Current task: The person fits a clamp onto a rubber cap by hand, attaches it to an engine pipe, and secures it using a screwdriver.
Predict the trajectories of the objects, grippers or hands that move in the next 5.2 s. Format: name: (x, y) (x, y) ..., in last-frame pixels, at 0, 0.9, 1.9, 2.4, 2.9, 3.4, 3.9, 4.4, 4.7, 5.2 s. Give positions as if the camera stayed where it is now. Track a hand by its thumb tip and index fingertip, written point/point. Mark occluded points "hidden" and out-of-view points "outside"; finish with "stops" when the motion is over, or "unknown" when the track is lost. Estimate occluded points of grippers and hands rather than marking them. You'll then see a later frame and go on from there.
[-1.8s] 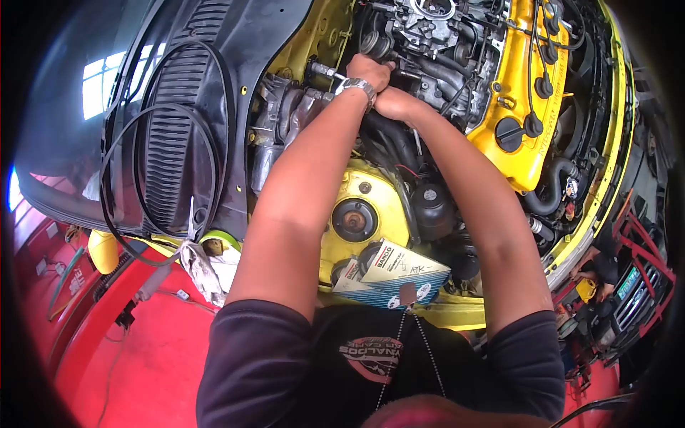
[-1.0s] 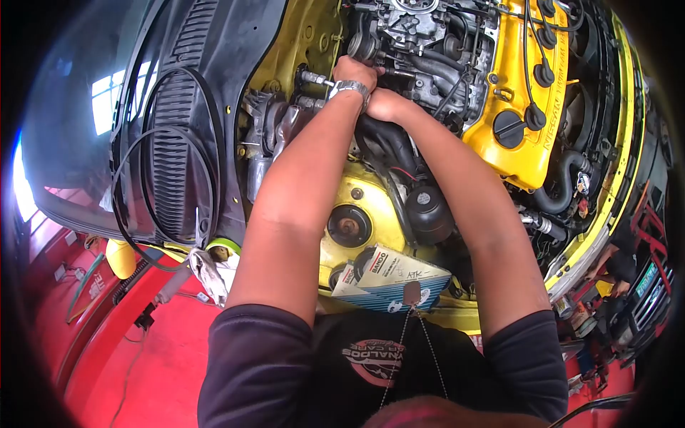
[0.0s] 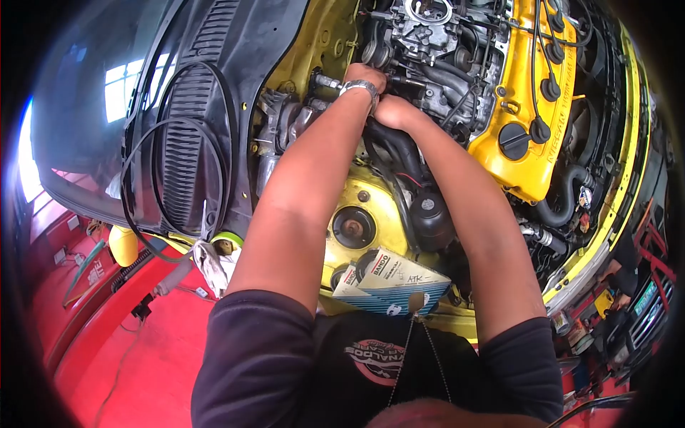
left hand: (384, 73)/(383, 71) (380, 76)/(375, 68) (378, 87)/(373, 85) (382, 85)/(375, 85) (380, 78)/(373, 76) (384, 83)/(379, 82) (398, 74)/(402, 81) (373, 81)/(371, 79) (383, 75)/(383, 79) (402, 149)/(391, 116)
right hand: (365, 107)/(372, 107) (360, 108)/(363, 108) (374, 109)/(371, 110) (372, 112)/(373, 110) (371, 111)/(370, 110) (372, 107)/(371, 109) (368, 109)/(365, 110) (376, 108)/(377, 111) (374, 107)/(377, 110) (453, 184)/(450, 161)

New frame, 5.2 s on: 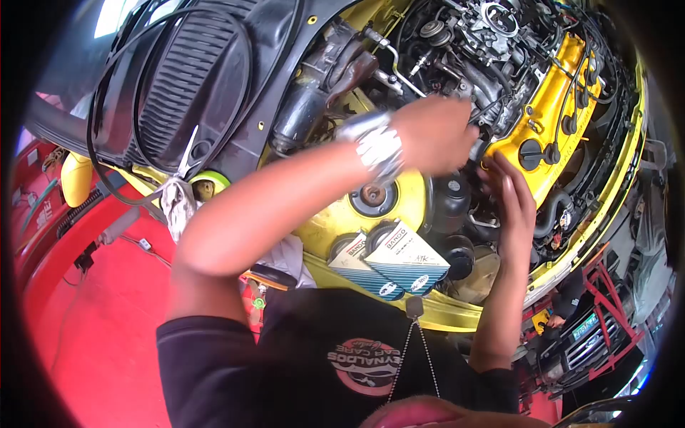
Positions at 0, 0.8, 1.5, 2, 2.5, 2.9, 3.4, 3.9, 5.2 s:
left hand: (468, 129)/(458, 95) (288, 229)/(291, 199) (299, 221)/(305, 175) (305, 223)/(313, 176) (304, 229)/(296, 163) (329, 247)/(328, 194) (415, 345)/(430, 332) (439, 294)/(450, 291) (417, 292)/(419, 291)
right hand: (498, 176)/(489, 154) (431, 245)/(465, 231) (457, 260)/(483, 241) (440, 275)/(458, 262) (432, 300)/(455, 286) (432, 310)/(463, 303) (417, 347)/(425, 347) (406, 244)/(416, 244) (408, 149)/(412, 145)

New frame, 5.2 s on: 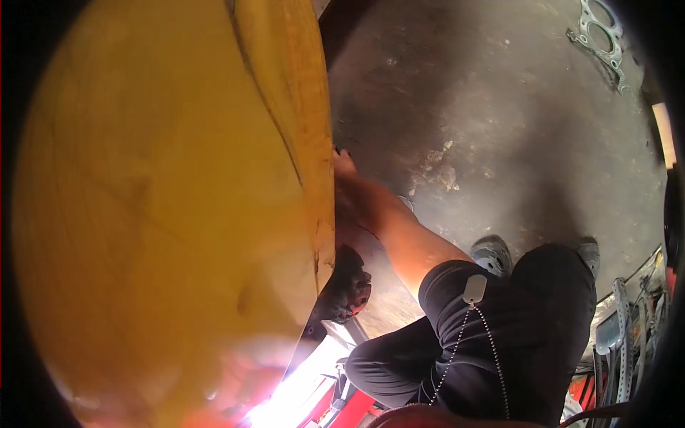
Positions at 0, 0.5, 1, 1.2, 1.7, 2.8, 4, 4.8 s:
black rubber cap with metal clamp: hidden hidden hidden hidden (424, 424) (117, 411) (130, 283) hidden
left hand: (123, 416)/(117, 410) (124, 414)/(118, 408) (129, 417)/(124, 411) (136, 423)/(132, 417) outside (122, 413)/(116, 407) (136, 282)/(140, 280) (125, 283)/(134, 282)
right hand: (328, 170)/(326, 160) (319, 165)/(317, 160) (328, 178)/(332, 170) (361, 205)/(364, 198) outside/(421, 407) (111, 417)/(115, 412) (124, 292)/(123, 283) (141, 305)/(147, 292)

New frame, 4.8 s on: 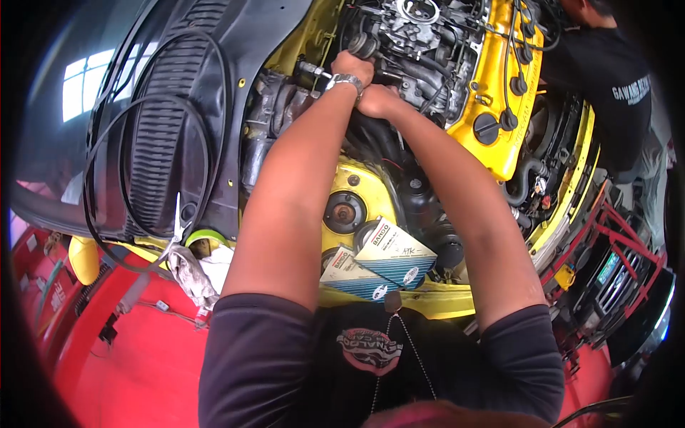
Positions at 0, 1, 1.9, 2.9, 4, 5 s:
left hand: (377, 57)/(362, 56) (370, 65)/(357, 62) (362, 59)/(357, 62) (371, 57)/(361, 61) (373, 56)/(362, 66) (363, 61)/(358, 68)
right hand: (349, 95)/(357, 93) (346, 94)/(356, 88) (380, 73)/(376, 63) (378, 78)/(378, 70) (379, 73)/(375, 62) (375, 74)/(374, 62)

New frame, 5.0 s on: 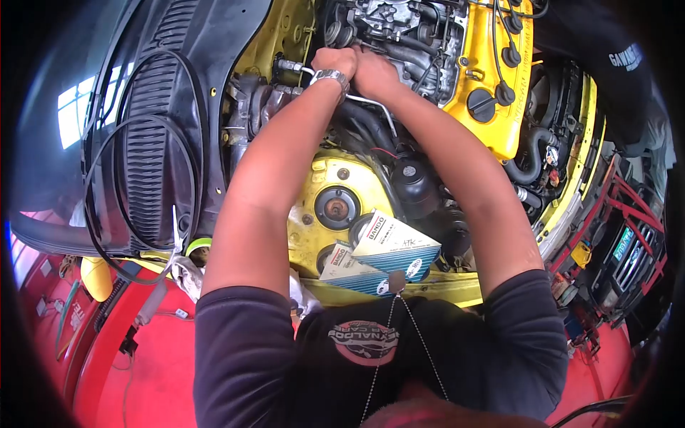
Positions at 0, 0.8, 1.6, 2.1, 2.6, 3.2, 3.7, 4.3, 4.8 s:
left hand: (344, 50)/(341, 58) (355, 48)/(341, 55) (347, 49)/(347, 55) (341, 49)/(340, 58) (349, 50)/(347, 58) (362, 45)/(354, 61) (369, 47)/(362, 57) (345, 52)/(342, 61) (346, 56)/(340, 58)
right hand: (358, 62)/(356, 49) (360, 64)/(362, 59) (402, 82)/(387, 71) (361, 74)/(363, 74) (355, 69)/(354, 66) (365, 67)/(362, 62) (365, 64)/(362, 60) (384, 79)/(381, 67) (354, 78)/(353, 78)

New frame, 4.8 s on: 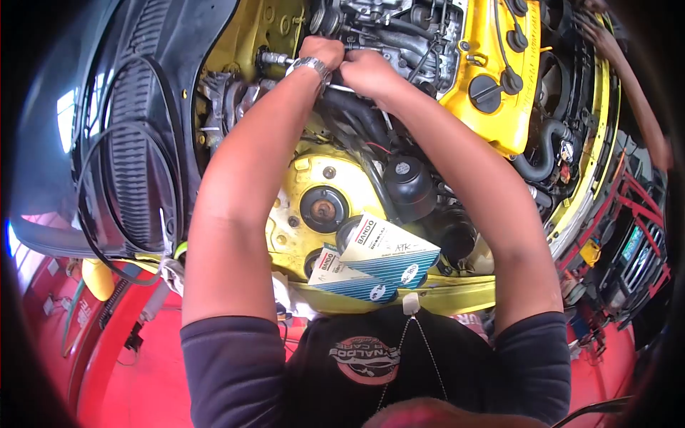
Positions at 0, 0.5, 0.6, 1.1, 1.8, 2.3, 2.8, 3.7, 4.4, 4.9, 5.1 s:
small screwdriver: (360, 50) hidden hidden hidden hidden hidden hidden hidden hidden hidden (348, 64)
left hand: (336, 45)/(332, 47) (327, 51)/(320, 52) (328, 44)/(325, 50) (336, 42)/(338, 47) (334, 40)/(334, 47) (341, 41)/(337, 46) (336, 42)/(332, 46) (342, 39)/(329, 46) (338, 39)/(336, 48) (332, 39)/(336, 38) (330, 36)/(330, 32)
right hand: (344, 68)/(343, 68) (332, 42)/(325, 44) (332, 42)/(324, 46) (338, 43)/(337, 53) (338, 43)/(338, 52) (341, 34)/(331, 44) (344, 39)/(336, 46) (346, 41)/(336, 48) (348, 37)/(345, 44) (346, 43)/(343, 41) (351, 44)/(345, 46)

